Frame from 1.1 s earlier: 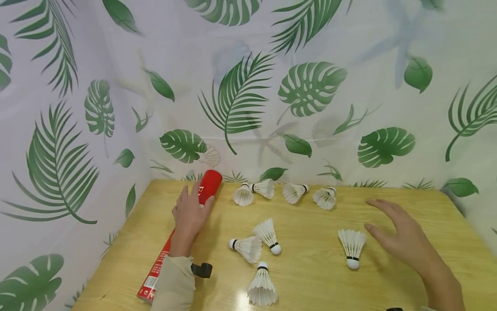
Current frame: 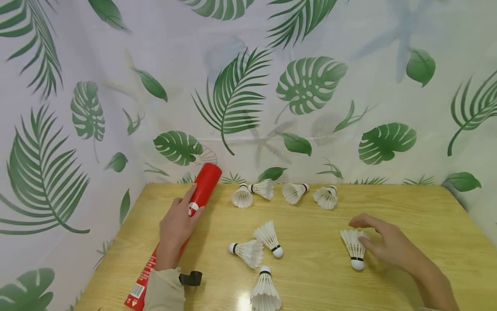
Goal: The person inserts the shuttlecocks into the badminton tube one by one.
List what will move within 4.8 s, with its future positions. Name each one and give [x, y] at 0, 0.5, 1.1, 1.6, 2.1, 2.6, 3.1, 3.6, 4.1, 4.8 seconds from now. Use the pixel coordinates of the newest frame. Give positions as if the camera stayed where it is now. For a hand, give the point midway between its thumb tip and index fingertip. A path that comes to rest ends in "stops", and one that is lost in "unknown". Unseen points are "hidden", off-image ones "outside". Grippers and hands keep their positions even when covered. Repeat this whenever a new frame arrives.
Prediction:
red badminton tube: [177, 232] [177, 218] [182, 203] [189, 203] [195, 209] [203, 211] [211, 212] [210, 215] [209, 216] [219, 226]
white feather shuttlecock: [355, 248] [355, 248] [357, 246] [357, 227] [359, 205] [354, 187] [357, 181] [346, 174] [317, 170] [297, 181]
left hand: [211, 193] [210, 182] [211, 181] [217, 184] [226, 188] [236, 190] [245, 192] [248, 196] [247, 196] [261, 201]
right hand: [352, 224] [353, 228] [358, 229] [363, 214] [372, 197] [371, 184] [376, 181] [367, 176] [335, 174] [316, 182]

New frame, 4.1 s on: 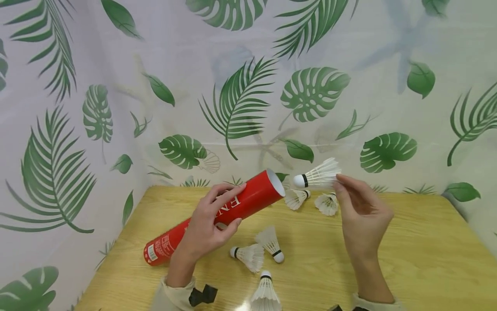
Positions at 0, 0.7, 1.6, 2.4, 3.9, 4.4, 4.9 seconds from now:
red badminton tube: [214, 218] [222, 227] [223, 220] [217, 214] [201, 211] stops
white feather shuttlecock: [319, 175] [300, 186] [290, 189] hidden hidden hidden hidden
white feather shuttlecock: [270, 243] [270, 243] [270, 243] [270, 243] [278, 242] [288, 232] [301, 214]
left hand: [250, 200] [264, 204] [264, 204] [254, 201] [235, 192] [235, 192] [240, 194]
right hand: [337, 180] [319, 187] [299, 197] [297, 195] [284, 231] [296, 222] [311, 209]

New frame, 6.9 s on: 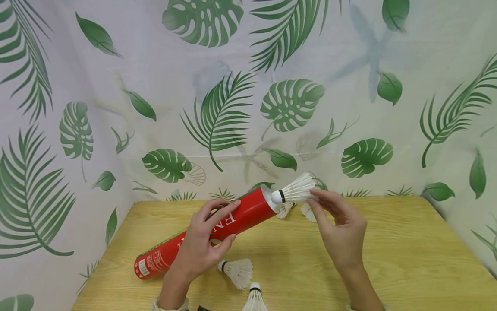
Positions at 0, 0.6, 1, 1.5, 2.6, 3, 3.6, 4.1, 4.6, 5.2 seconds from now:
red badminton tube: [206, 233] [207, 233] [208, 233] [208, 233] [197, 228] [193, 227] [190, 229] [184, 230] [182, 231] [184, 234]
white feather shuttlecock: [296, 189] [277, 197] [275, 196] [273, 196] hidden hidden hidden hidden hidden hidden
white feather shuttlecock: [237, 271] [237, 271] [237, 271] [237, 271] [237, 271] [237, 271] [235, 269] [245, 259] [267, 236] [296, 214]
left hand: [246, 214] [248, 215] [249, 215] [250, 216] [235, 209] [230, 207] [230, 207] [226, 206] [225, 207] [230, 209]
right hand: [314, 195] [289, 205] [283, 208] [282, 209] [266, 225] [248, 250] [245, 255] [255, 248] [278, 225] [308, 207]

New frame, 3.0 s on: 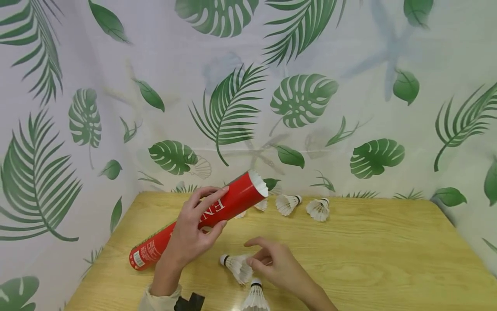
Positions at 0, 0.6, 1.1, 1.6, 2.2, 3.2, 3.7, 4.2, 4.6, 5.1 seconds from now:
red badminton tube: [198, 221] [195, 222] [189, 223] [187, 225] [189, 228] [201, 228] [207, 228] [209, 228] stops
white feather shuttlecock: [238, 265] [239, 264] [248, 255] [272, 233] [303, 212] [321, 192] [310, 191] [293, 193] [284, 198] [285, 197]
left hand: [236, 202] [236, 202] [232, 201] [230, 202] [235, 204] [246, 209] [250, 211] [253, 213] stops
right hand: [252, 246] [248, 251] [259, 245] [283, 223] [315, 207] [337, 194] [327, 196] [309, 200] [297, 204] [295, 206]

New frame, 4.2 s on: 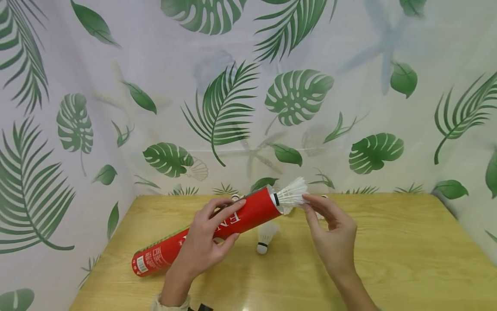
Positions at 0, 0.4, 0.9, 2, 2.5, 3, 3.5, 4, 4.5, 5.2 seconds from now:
red badminton tube: [206, 232] [207, 232] [208, 232] [207, 233] [188, 232] [181, 237] [182, 237] [193, 236] [211, 237] [214, 237]
white feather shuttlecock: [290, 194] [282, 198] [282, 198] [278, 200] hidden hidden hidden hidden hidden hidden
white feather shuttlecock: [266, 237] [266, 237] [266, 237] [266, 237] [266, 237] [256, 239] [264, 229] [284, 201] [292, 194] [276, 195]
left hand: [251, 214] [251, 214] [252, 215] [254, 216] [235, 207] [230, 206] [232, 206] [240, 208] [256, 216] [258, 217]
right hand: [307, 200] [295, 203] [293, 206] [284, 210] [280, 209] [272, 224] [282, 217] [308, 196] [310, 194] [292, 204]

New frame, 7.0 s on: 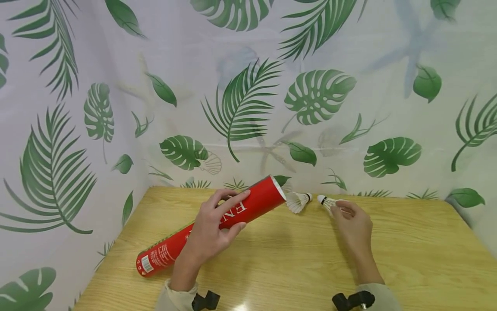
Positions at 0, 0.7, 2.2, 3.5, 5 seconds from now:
red badminton tube: [211, 226] [213, 226] [227, 231] [214, 227] [193, 226]
white feather shuttlecock: [332, 206] [345, 192] [307, 195] hidden hidden
white feather shuttlecock: [297, 201] [297, 201] [297, 201] [297, 201] [323, 205]
left hand: [255, 204] [258, 205] [272, 214] [258, 207] [237, 197]
right hand: [335, 199] [353, 188] [316, 199] [317, 195] [332, 200]

